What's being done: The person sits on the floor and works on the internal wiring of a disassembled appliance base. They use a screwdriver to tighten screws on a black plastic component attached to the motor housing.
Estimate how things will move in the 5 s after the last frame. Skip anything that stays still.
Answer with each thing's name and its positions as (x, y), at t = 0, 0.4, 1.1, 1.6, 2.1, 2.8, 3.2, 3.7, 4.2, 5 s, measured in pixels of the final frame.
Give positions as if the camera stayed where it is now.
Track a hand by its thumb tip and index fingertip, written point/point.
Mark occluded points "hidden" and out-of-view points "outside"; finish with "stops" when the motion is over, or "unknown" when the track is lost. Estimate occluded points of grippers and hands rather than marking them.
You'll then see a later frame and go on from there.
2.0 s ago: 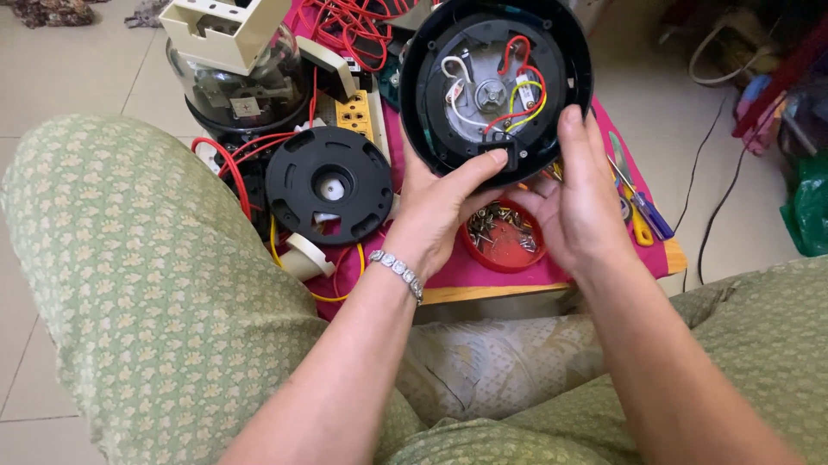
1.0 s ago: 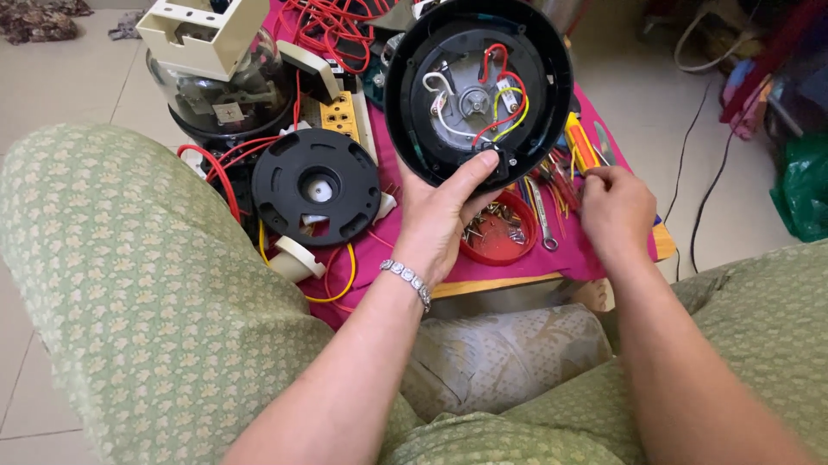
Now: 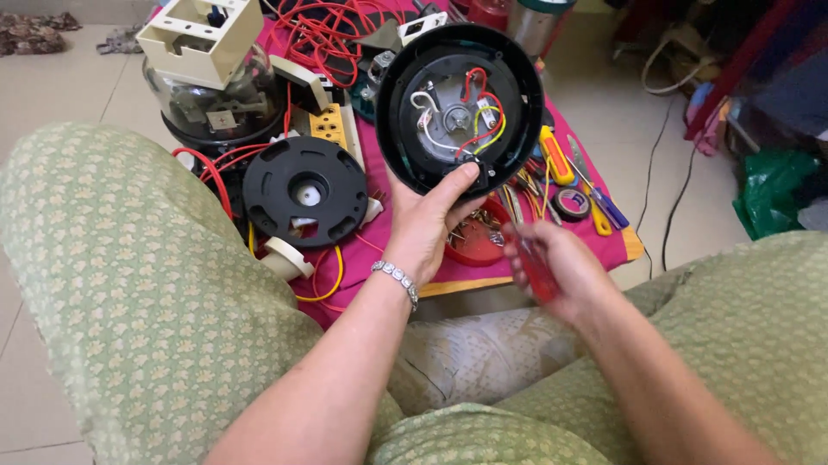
steel appliance jar with open black wired base: (459, 110) (462, 116) (462, 124) (459, 123) (458, 124) (460, 127) (452, 123) stops
long red-handled screwdriver: (532, 260) (546, 327) (546, 357) (565, 355) (565, 337) (563, 332) (527, 243) (519, 232) (522, 223) (551, 329)
left hand: (483, 165)/(425, 141) (473, 182)/(429, 142) (472, 189)/(424, 145) (471, 187)/(426, 147) (471, 188)/(420, 147) (486, 183)/(426, 150) (478, 174)/(417, 148) (472, 176)/(414, 145) (472, 180)/(410, 147) (478, 181)/(413, 149)
right hand: (520, 224)/(510, 229) (535, 296)/(520, 265) (528, 292)/(494, 298) (541, 269)/(506, 261) (537, 254)/(500, 255) (541, 251)/(520, 250) (497, 196)/(491, 192) (490, 186)/(490, 186) (493, 184)/(493, 182) (522, 252)/(512, 242)

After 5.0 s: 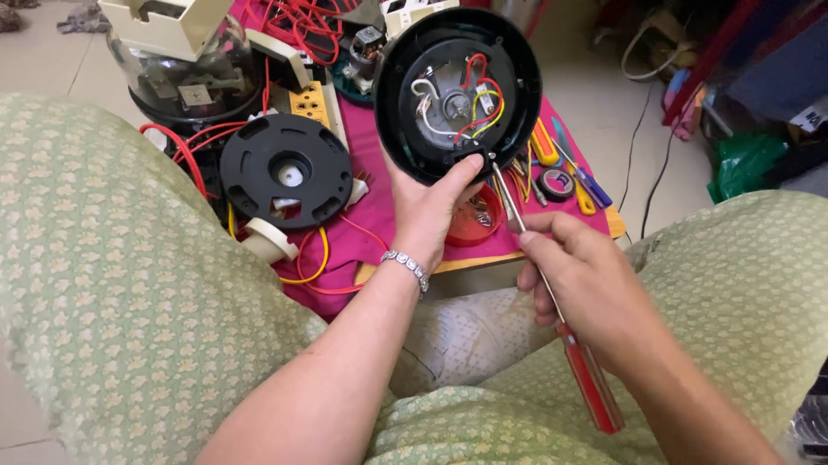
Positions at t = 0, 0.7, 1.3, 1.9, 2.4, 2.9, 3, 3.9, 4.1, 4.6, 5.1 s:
steel appliance jar with open black wired base: (457, 97) (463, 104) (470, 108) (474, 113) (468, 111) (469, 124) (471, 123) stops
long red-handled screwdriver: (558, 310) (579, 301) (600, 295) (576, 312) (570, 311) (561, 324) (592, 306) (574, 316) (571, 325) (565, 320) (560, 324)
left hand: (485, 159)/(416, 126) (487, 172)/(413, 128) (491, 177)/(405, 117) (484, 177)/(394, 116) (489, 181)/(402, 122) (481, 190)/(392, 125) (482, 187)/(390, 123) (491, 193)/(400, 123) stops
right hand: (530, 233)/(517, 223) (540, 219)/(510, 218) (552, 215)/(528, 214) (528, 218)/(517, 230) (523, 214)/(506, 228) (517, 219)/(503, 227) (530, 211)/(520, 205) (517, 212)/(513, 210) (516, 210)/(498, 217) (512, 204)/(493, 213) (505, 196)/(499, 210)

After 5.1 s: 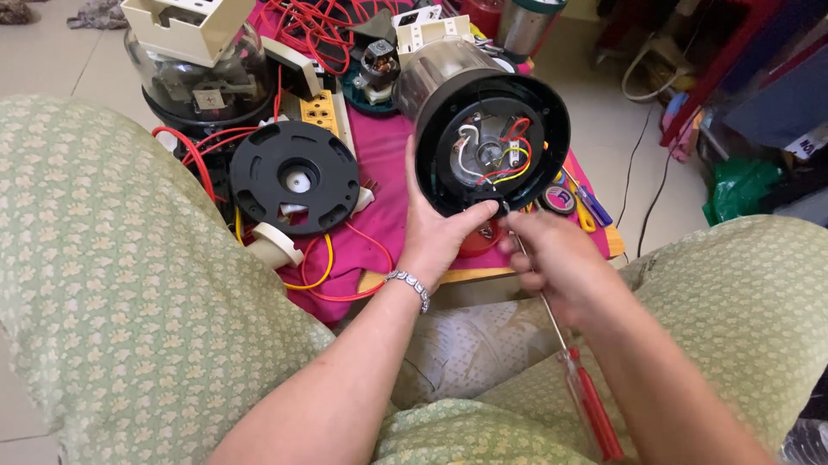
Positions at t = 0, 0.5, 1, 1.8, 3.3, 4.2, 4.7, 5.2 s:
long red-handled screwdriver: (561, 340) (567, 334) (566, 335) (568, 349) (578, 320) (573, 334) (569, 337) (559, 332)
left hand: (498, 212)/(410, 136) (497, 212)/(410, 135) (498, 211)/(411, 136) (488, 203)/(421, 133) (487, 199)/(420, 132) (489, 207)/(424, 133) stops
right hand: (512, 210)/(504, 223) (512, 217)/(510, 219) (518, 210)/(508, 213) (540, 278)/(512, 273) (560, 273)/(527, 282) (555, 285)/(527, 269) (538, 281)/(519, 274) (545, 262)/(506, 261)

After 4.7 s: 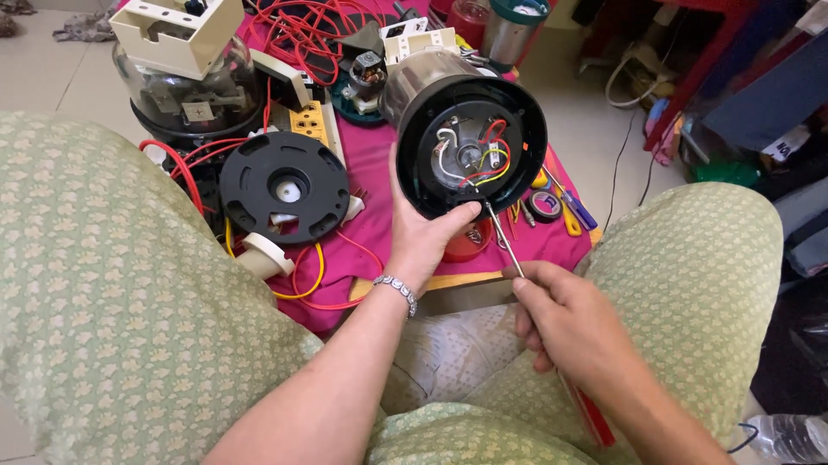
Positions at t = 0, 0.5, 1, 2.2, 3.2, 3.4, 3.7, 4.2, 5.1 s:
long red-handled screwdriver: (554, 338) (543, 333) (571, 331) (545, 340) (560, 330) (549, 335) (567, 332) (564, 328) (549, 333)
left hand: (471, 215)/(404, 143) (469, 211)/(403, 140) (474, 206)/(388, 140) stops
right hand: (522, 284)/(504, 277) (527, 265)/(490, 265) (535, 251)/(515, 244) (505, 262)/(494, 277) (515, 238)/(505, 247) (510, 241)/(493, 255) (518, 228)/(509, 224) (514, 228)/(500, 221) (521, 206)/(501, 225)

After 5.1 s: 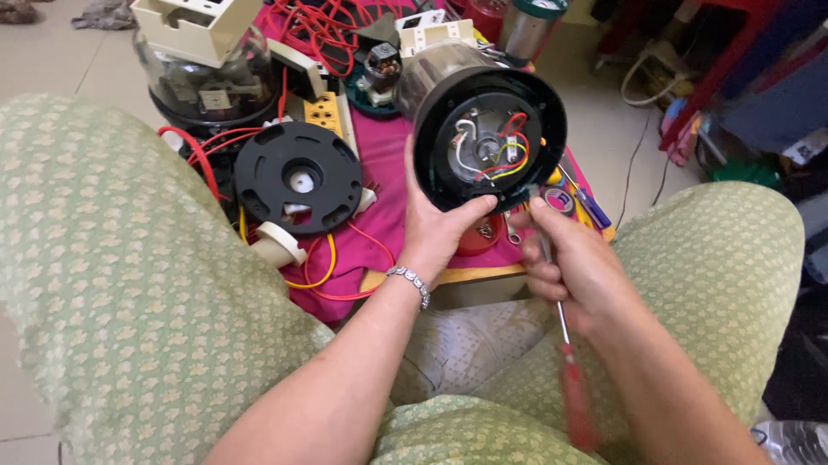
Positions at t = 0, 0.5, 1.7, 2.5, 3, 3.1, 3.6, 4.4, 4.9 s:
steel appliance jar with open black wired base: (485, 136) (489, 114) (490, 98) (490, 97) (503, 102) (503, 103) (499, 101) stops
long red-handled screwdriver: (564, 328) (537, 255) (539, 238) (540, 236) (532, 233) (530, 234) (528, 227) stops
left hand: (495, 201)/(409, 130) (490, 176)/(407, 125) (500, 175)/(401, 111) (509, 179)/(403, 111) (500, 190)/(409, 111) (499, 193)/(413, 113) (509, 192)/(413, 116) (466, 160)/(408, 115) (462, 161)/(401, 116)
right hand: (539, 199)/(517, 218) (547, 160)/(532, 165) (553, 140)/(544, 157) (555, 139)/(543, 157) (506, 136)/(525, 153) (503, 139)/(524, 153) (501, 148)/(521, 157) (496, 137)/(523, 148) (497, 129)/(526, 145)

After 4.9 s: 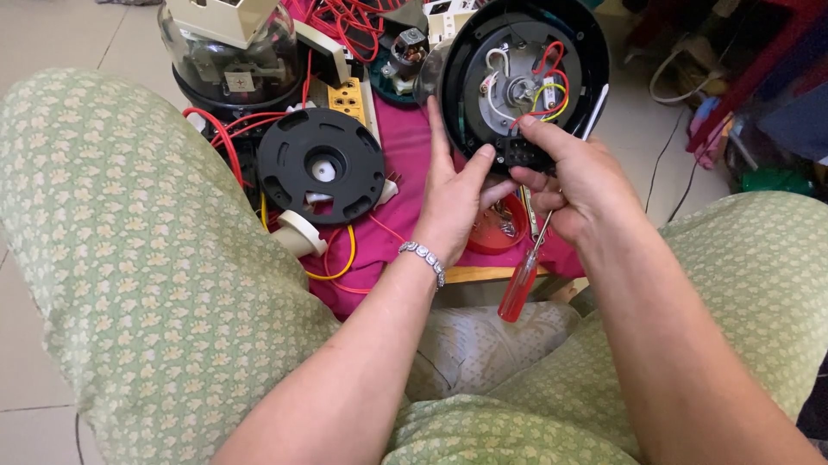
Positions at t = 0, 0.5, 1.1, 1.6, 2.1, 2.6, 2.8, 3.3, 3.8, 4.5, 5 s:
steel appliance jar with open black wired base: (523, 84) (524, 86) (517, 78) (514, 78) (523, 82) (522, 86) (519, 84) (513, 83) (520, 96) (520, 107) (492, 93)
long red-handled screwdriver: (549, 217) (549, 217) (542, 215) (549, 295) (534, 315) (530, 284) (556, 296) (565, 317) (577, 317) (583, 325) (583, 331)
left hand: (485, 151)/(422, 102) (489, 152)/(424, 101) (487, 149)/(421, 103) (489, 148)/(420, 102) (493, 156)/(432, 100) (492, 156)/(431, 100) (490, 154)/(430, 99) (486, 159)/(428, 102) (493, 169)/(434, 110) (500, 182)/(448, 129) (490, 172)/(459, 128)
right hand: (524, 118)/(552, 137) (529, 122)/(553, 139) (529, 107)/(554, 131) (544, 159)/(531, 192) (513, 260)/(507, 294) (519, 291)/(505, 237) (540, 303)/(534, 237) (559, 313)/(538, 252) (569, 300)/(544, 248) (576, 308)/(552, 259) (567, 335)/(550, 275)

